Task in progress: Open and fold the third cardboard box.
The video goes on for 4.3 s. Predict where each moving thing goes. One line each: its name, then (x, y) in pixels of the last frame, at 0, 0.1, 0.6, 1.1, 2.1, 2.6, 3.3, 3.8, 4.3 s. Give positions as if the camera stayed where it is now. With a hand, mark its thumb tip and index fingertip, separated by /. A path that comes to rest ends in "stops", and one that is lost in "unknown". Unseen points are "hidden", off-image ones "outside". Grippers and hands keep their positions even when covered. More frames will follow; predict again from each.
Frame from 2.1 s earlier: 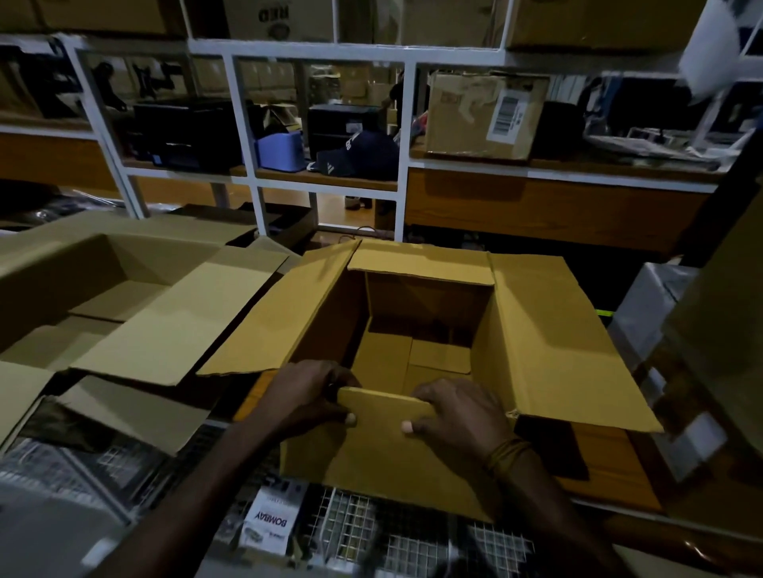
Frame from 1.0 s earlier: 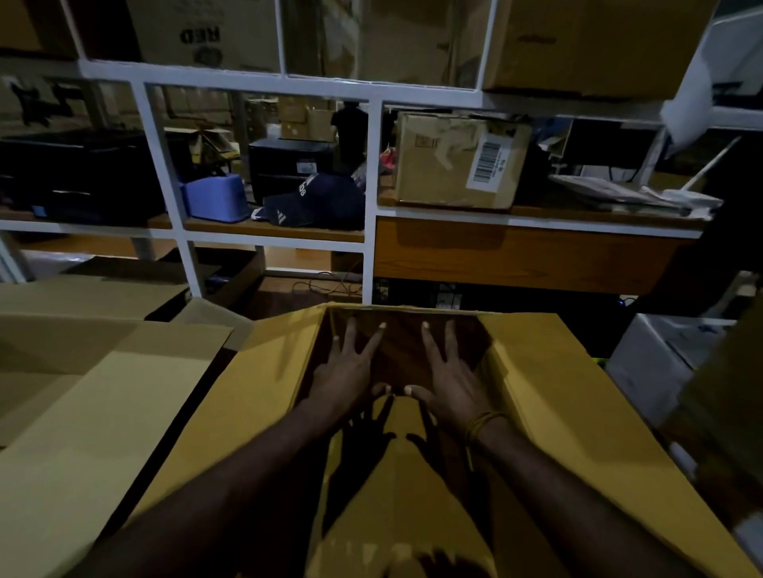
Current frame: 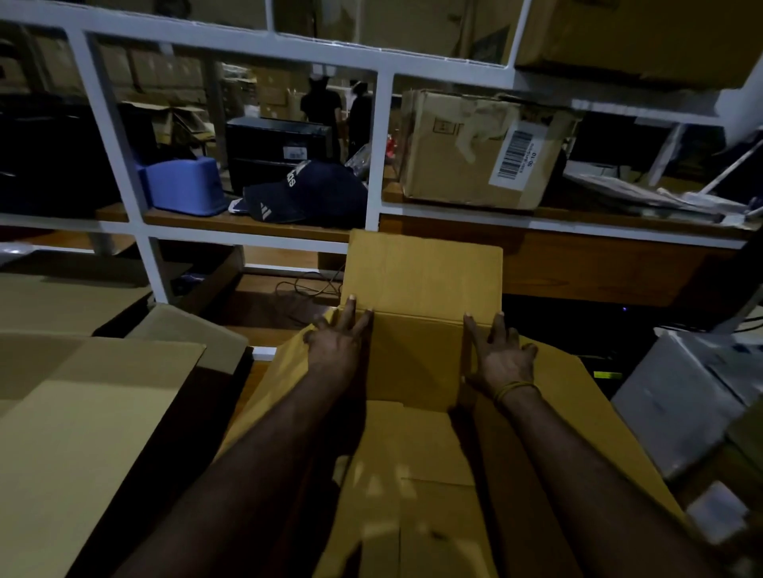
yellow-brown cardboard box: (408, 453) (409, 458) (417, 494) (413, 489) outside outside outside hidden hidden
left hand: (355, 349)/(368, 304) (355, 355)/(366, 306) (353, 377)/(359, 330) (361, 380)/(362, 325) outside outside outside unknown
right hand: (462, 374)/(473, 311) (465, 380)/(475, 315) (484, 391)/(486, 333) (477, 397)/(487, 333) outside outside outside unknown

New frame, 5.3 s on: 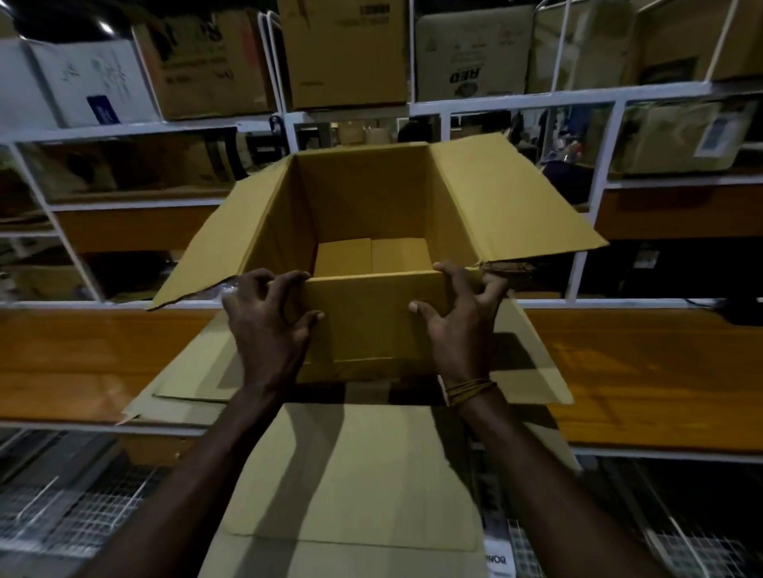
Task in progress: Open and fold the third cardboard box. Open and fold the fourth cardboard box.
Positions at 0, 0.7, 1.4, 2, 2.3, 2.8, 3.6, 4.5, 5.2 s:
yellow-brown cardboard box: (370, 256) (331, 308) (329, 347) (337, 334) (337, 324) (348, 327) (354, 339) (344, 345) (443, 326)
left hand: (313, 315)/(293, 275) (294, 351)/(281, 309) (297, 405)/(287, 364) (310, 375)/(300, 332) (316, 366)/(301, 322) (329, 367)/(314, 338) (329, 382)/(314, 355) (412, 391)/(414, 350) (709, 451)/(721, 399)
right hand: (410, 305)/(431, 265) (380, 345)/(406, 307) (380, 412)/(405, 370) (383, 381)/(421, 331) (382, 368)/(420, 319) (387, 374)/(418, 337) (385, 395)/(418, 354) (421, 400)/(442, 358) (758, 464)/outside

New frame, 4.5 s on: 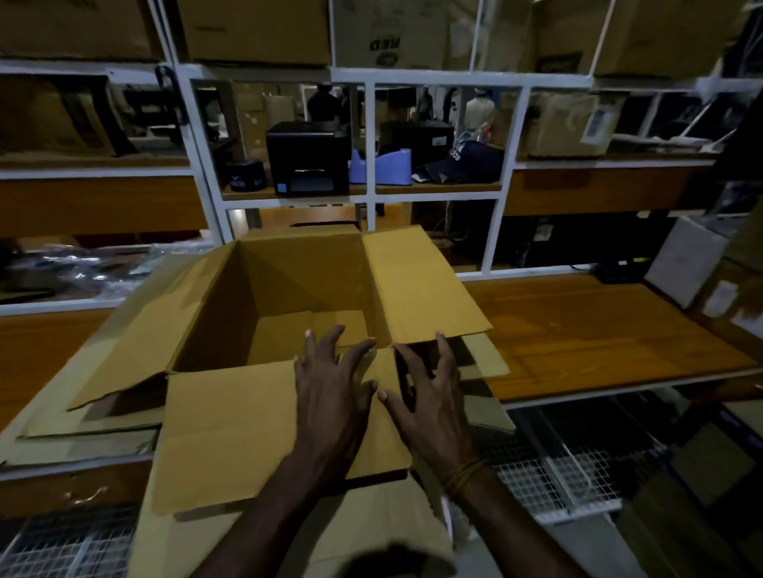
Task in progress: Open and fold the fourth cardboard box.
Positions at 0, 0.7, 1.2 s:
yellow-brown cardboard box: (292, 340) (396, 308) hidden
left hand: (371, 379)/(370, 336) (616, 392)/(624, 348) (746, 365)/(758, 323)
right hand: (382, 387)/(399, 341) (650, 396)/(682, 358) outside

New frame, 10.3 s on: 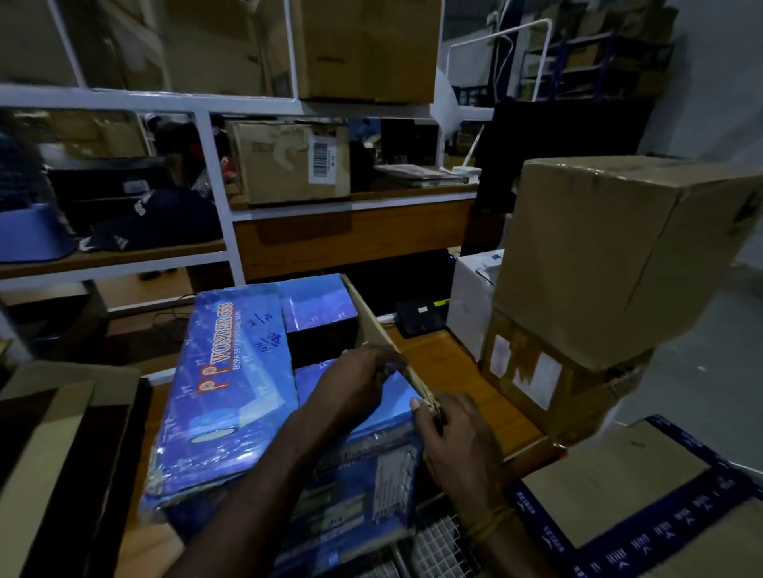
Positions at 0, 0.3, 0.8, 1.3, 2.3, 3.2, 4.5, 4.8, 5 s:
blue printed cardboard box: (298, 411) (300, 415) (314, 414) (292, 405) (242, 433) (286, 456) (296, 429) (294, 416) (294, 414)
left hand: (382, 366)/(403, 358) (303, 396)/(306, 374) (202, 430)/(208, 369) (85, 474)/(69, 436) (179, 367)/(163, 309) outside/(272, 495) unknown
right hand: (418, 397)/(422, 388) (356, 402)/(349, 395) (234, 427)/(237, 342) (139, 471)/(108, 453) (237, 369)/(248, 322) (338, 516)/(314, 446) (312, 406)/(312, 354) (306, 387)/(300, 322) (300, 353)/(296, 284)

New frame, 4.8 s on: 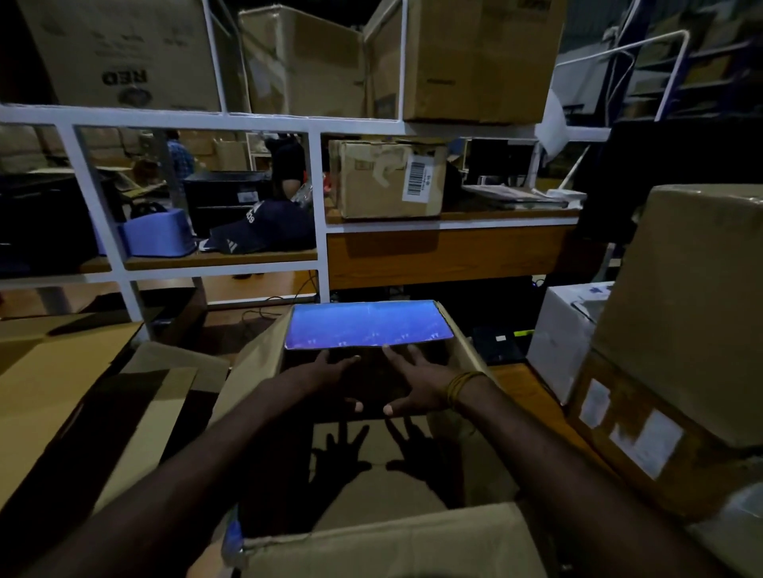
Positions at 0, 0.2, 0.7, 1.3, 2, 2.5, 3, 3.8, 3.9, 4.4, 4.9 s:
blue printed cardboard box: (372, 435) (373, 433) (373, 405) (373, 409) (387, 456) (401, 496) (417, 542) (398, 563) outside hidden hidden
left hand: (361, 392)/(360, 343) (364, 362)/(358, 308) (344, 333)/(342, 284) (338, 346)/(332, 297) (337, 379)/(316, 323) (349, 483)/(315, 412) outside/(321, 542) outside/(316, 575) outside outside unknown
right hand: (387, 407)/(386, 339) (384, 371)/(386, 301) (405, 333)/(406, 286) (409, 334)/(410, 298) (435, 386)/(448, 329) (467, 463)/(479, 398) outside/(524, 526) outside/(507, 552) outside/(509, 563) unknown

